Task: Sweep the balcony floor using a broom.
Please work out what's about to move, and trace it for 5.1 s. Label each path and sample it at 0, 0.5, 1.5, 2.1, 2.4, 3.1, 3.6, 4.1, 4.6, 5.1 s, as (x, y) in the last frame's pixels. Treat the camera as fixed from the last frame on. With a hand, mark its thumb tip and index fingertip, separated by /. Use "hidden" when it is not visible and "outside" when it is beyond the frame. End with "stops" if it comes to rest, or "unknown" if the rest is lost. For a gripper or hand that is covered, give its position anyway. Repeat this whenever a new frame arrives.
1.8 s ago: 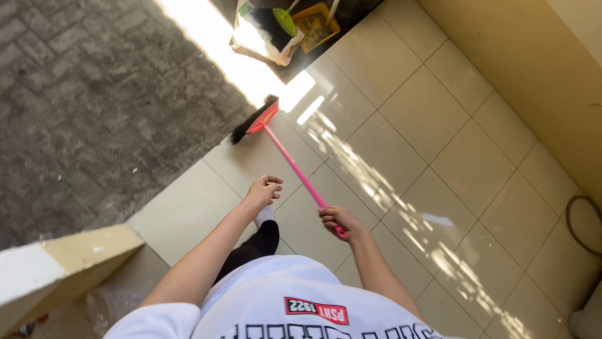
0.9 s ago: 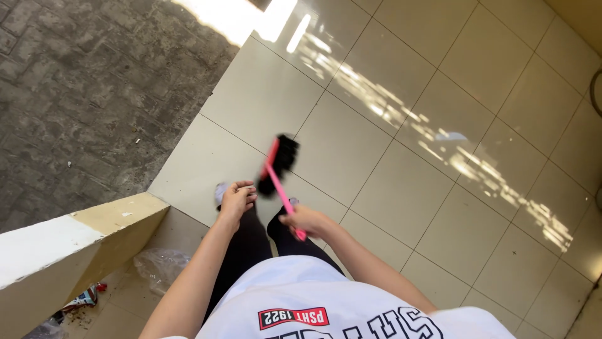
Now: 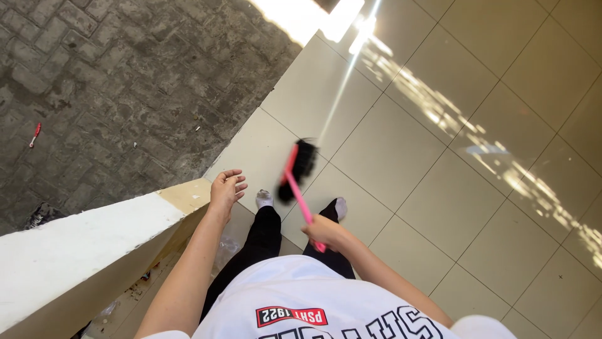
pink broom with black bristles: (297, 193) (270, 145) (355, 160) (515, 232) (510, 274) outside outside outside outside outside
left hand: (235, 179)/(239, 172) (214, 169)/(219, 162) (284, 163)/(291, 158) (433, 191)/(435, 190) (477, 211)/(476, 210) (570, 189)/(568, 190) outside outside outside outside
right hand: (303, 229)/(308, 232) (301, 214)/(305, 199) (379, 211)/(376, 201) (477, 288)/(484, 279) (478, 289)/(479, 289) (581, 275)/(577, 268) (574, 264)/(575, 265) outside outside outside

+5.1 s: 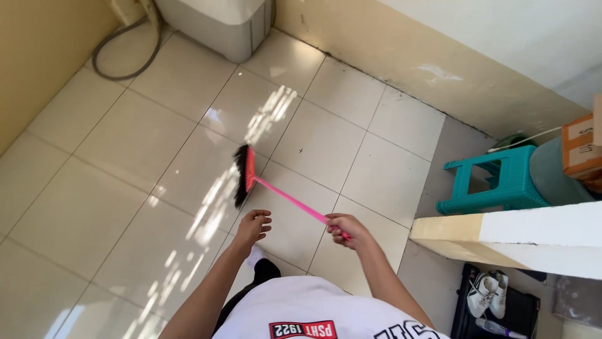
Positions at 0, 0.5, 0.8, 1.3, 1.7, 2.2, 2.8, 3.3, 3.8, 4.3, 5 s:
pink broom with black bristles: (282, 195) (426, 126) (382, 134) (379, 87) (446, 75) (315, 49) (317, 8) (231, 37) (223, 52) (110, 129) (88, 35)
left hand: (264, 220)/(269, 214) (291, 169)/(295, 168) (330, 128)/(332, 128) (367, 96)/(367, 97) (351, 66)/(352, 68) (295, 40)/(297, 40) (286, 26)/(285, 28) (255, 48)/(253, 50) (208, 105)/(205, 104) (182, 131)/(180, 133) (64, 131)/(66, 130)
right hand: (329, 224)/(323, 217) (413, 162)/(413, 165) (375, 164)/(378, 167) (415, 121)/(415, 124) (427, 99)/(429, 99) (353, 53)/(350, 55) (341, 22)/(343, 23) (266, 2)/(267, 9) (238, 50)/(239, 45) (144, 85)/(146, 85) (114, 39)/(116, 35)

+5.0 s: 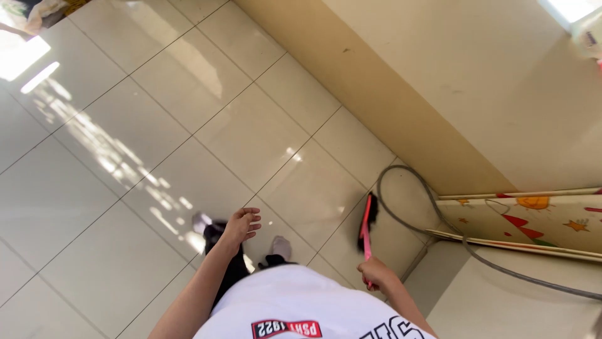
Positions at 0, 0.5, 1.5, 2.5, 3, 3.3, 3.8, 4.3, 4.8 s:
pink broom with black bristles: (367, 240) (213, 143) (172, 18) outside outside outside outside outside outside
left hand: (251, 217)/(257, 212) (182, 165)/(190, 162) (167, 59)/(175, 61) outside outside outside outside outside outside
right hand: (358, 267)/(362, 270) (243, 184)/(246, 186) (222, 58)/(223, 62) outside outside outside outside outside outside

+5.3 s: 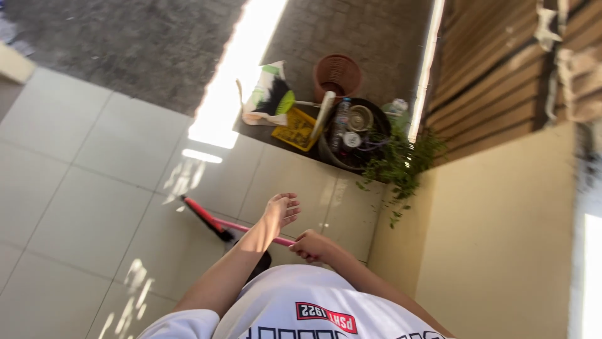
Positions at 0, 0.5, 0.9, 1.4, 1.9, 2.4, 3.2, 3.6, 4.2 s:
pink broom with black bristles: (237, 227) (279, 166) (230, 188) (308, 202) (322, 224) (350, 210) (339, 221) (316, 236) (328, 199)
left hand: (287, 202)/(294, 196) (240, 189)/(247, 184) (264, 186)/(270, 182) (278, 197)/(285, 190) (313, 205)/(318, 200) (339, 213)/(343, 210) (355, 208)/(358, 206) (344, 201)/(347, 198) (328, 194)/(332, 192)
right hand: (289, 251)/(292, 253) (294, 209)/(299, 209) (281, 222)/(285, 224) (343, 230)/(342, 233) (377, 243)/(377, 246) (373, 253)/(378, 248) (368, 267)/(369, 250) (377, 256)/(374, 251) (359, 248)/(360, 230)

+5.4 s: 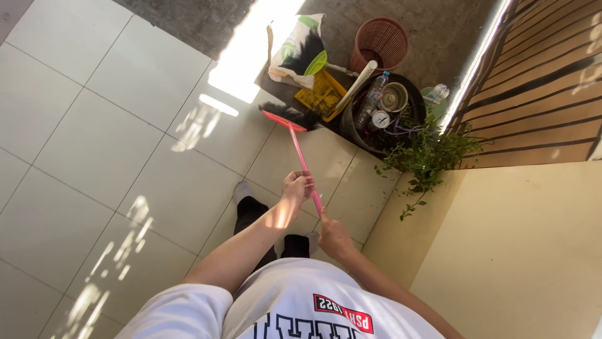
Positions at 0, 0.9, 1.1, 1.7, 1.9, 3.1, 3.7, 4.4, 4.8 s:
pink broom with black bristles: (301, 156) (259, 108) (266, 103) (328, 133) (337, 164) (401, 226) (368, 202) (303, 240) (258, 285)
left hand: (304, 180)/(309, 174) (233, 142)/(240, 138) (233, 137)/(238, 134) (268, 145)/(276, 142) (288, 158)/(298, 157) (374, 240)/(378, 238) (360, 249)/(368, 237) (301, 246)/(310, 243) (265, 276)/(271, 272)
right hand: (322, 234)/(325, 209) (280, 146)/(282, 144) (277, 160)/(282, 153) (323, 189)/(327, 177) (369, 217)/(368, 207) (389, 272)/(396, 265) (372, 258)/(364, 244) (316, 262)/(293, 260) (249, 330)/(227, 328)

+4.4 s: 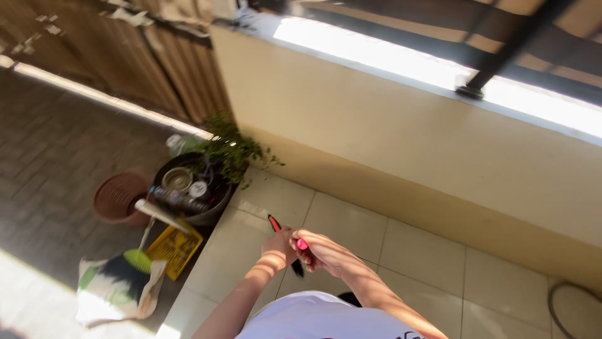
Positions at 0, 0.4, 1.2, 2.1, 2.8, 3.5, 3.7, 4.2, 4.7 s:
pink broom with black bristles: (290, 245) (330, 279) outside outside outside outside outside outside outside
left hand: (301, 246)/(299, 239) (331, 276)/(329, 270) outside outside outside outside outside outside outside
right hand: (297, 232)/(297, 250) (349, 278)/(351, 297) outside outside outside outside outside outside outside

